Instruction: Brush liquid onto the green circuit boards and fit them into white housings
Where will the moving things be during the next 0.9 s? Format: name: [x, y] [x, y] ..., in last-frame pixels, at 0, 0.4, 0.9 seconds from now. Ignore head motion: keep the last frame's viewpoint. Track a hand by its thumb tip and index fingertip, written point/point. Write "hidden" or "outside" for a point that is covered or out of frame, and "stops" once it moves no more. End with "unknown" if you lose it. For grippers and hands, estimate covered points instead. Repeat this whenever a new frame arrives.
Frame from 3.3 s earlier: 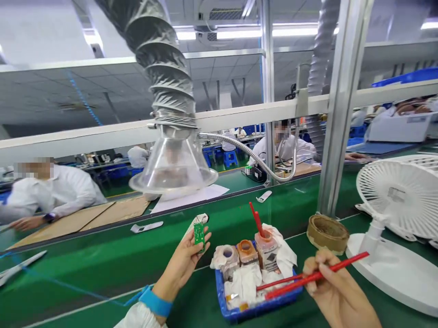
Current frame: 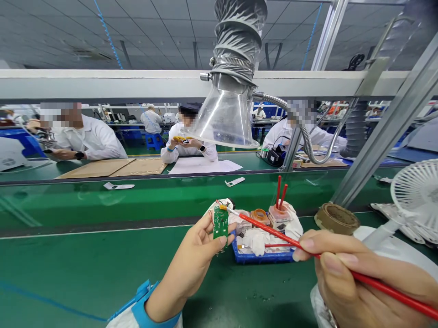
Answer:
red-handled brush: [315, 252] [318, 259] [339, 229]
right hand: [322, 256]/[337, 259] [327, 269]/[343, 275] [351, 230]/[372, 241]

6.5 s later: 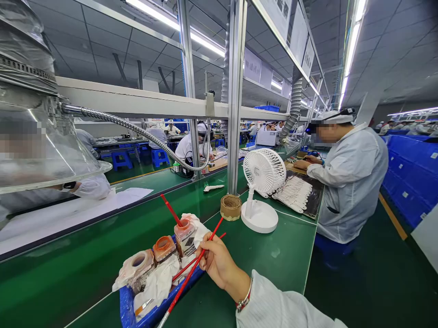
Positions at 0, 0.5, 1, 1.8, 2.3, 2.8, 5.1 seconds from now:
red-handled brush: [194, 269] [193, 269] [209, 253] hidden hidden [224, 232] hidden
white plastic housing: [214, 188] [214, 188] [214, 188] [189, 191] [184, 196] [144, 201] hidden
green circuit board: hidden hidden hidden [184, 192] [178, 197] hidden outside

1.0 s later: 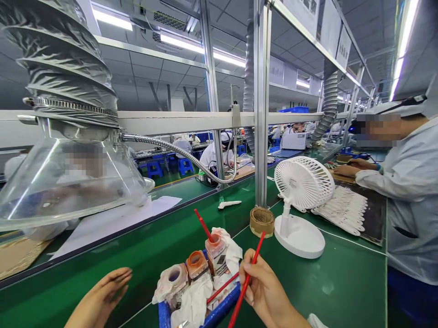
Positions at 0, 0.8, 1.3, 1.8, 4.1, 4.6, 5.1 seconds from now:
red-handled brush: [247, 279] hidden hidden [262, 255] hidden hidden outside
white plastic housing: [230, 204] [217, 200] [213, 207] [178, 216] hidden hidden hidden
green circuit board: hidden [212, 202] [205, 207] hidden outside outside outside
left hand: [126, 277]/[128, 269] [211, 210]/[212, 210] [208, 217]/[208, 217] [171, 219]/[168, 222] outside outside outside

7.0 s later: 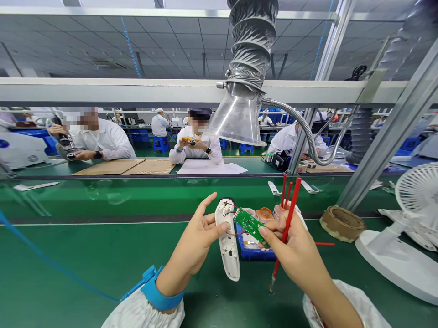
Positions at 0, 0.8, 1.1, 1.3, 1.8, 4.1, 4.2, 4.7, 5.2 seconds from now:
red-handled brush: [285, 235] [278, 241] [278, 243] [278, 243] [276, 245] [352, 232] [354, 234] [350, 241] [340, 251]
white plastic housing: [228, 240] [224, 237] [226, 241] [227, 241] [225, 241] [281, 180] stops
green circuit board: [250, 225] [245, 230] [250, 227] [251, 226] [250, 230] [288, 184] stops
left hand: [229, 220]/[216, 194] [227, 217]/[219, 198] [228, 215]/[218, 201] [227, 216]/[220, 201] [229, 220]/[217, 206] [265, 176]/[264, 177] [261, 176]/[261, 178] [215, 205]/[211, 220] [209, 222]/[209, 221]
right hand: [262, 227]/[278, 229] [255, 228]/[270, 230] [257, 224]/[275, 230] [257, 223]/[274, 228] [254, 227]/[271, 230] [345, 217]/[341, 231] [348, 219]/[342, 231] [377, 226]/[364, 235] [368, 224]/[347, 231]

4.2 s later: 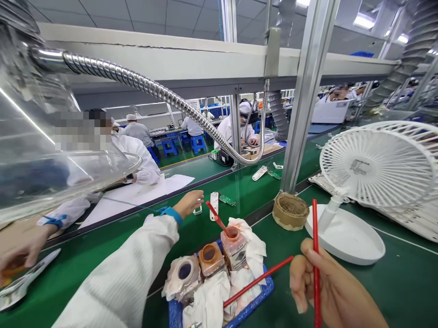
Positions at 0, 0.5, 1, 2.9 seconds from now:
red-handled brush: [316, 269] [317, 288] [313, 323] [321, 273]
left hand: [203, 190]/[205, 191] [113, 303]/outside outside/[122, 327] [214, 207]/[215, 201]
right hand: [303, 244]/[301, 264] [335, 246]/[327, 267] [328, 252]/[309, 271] [320, 245]/[302, 276]

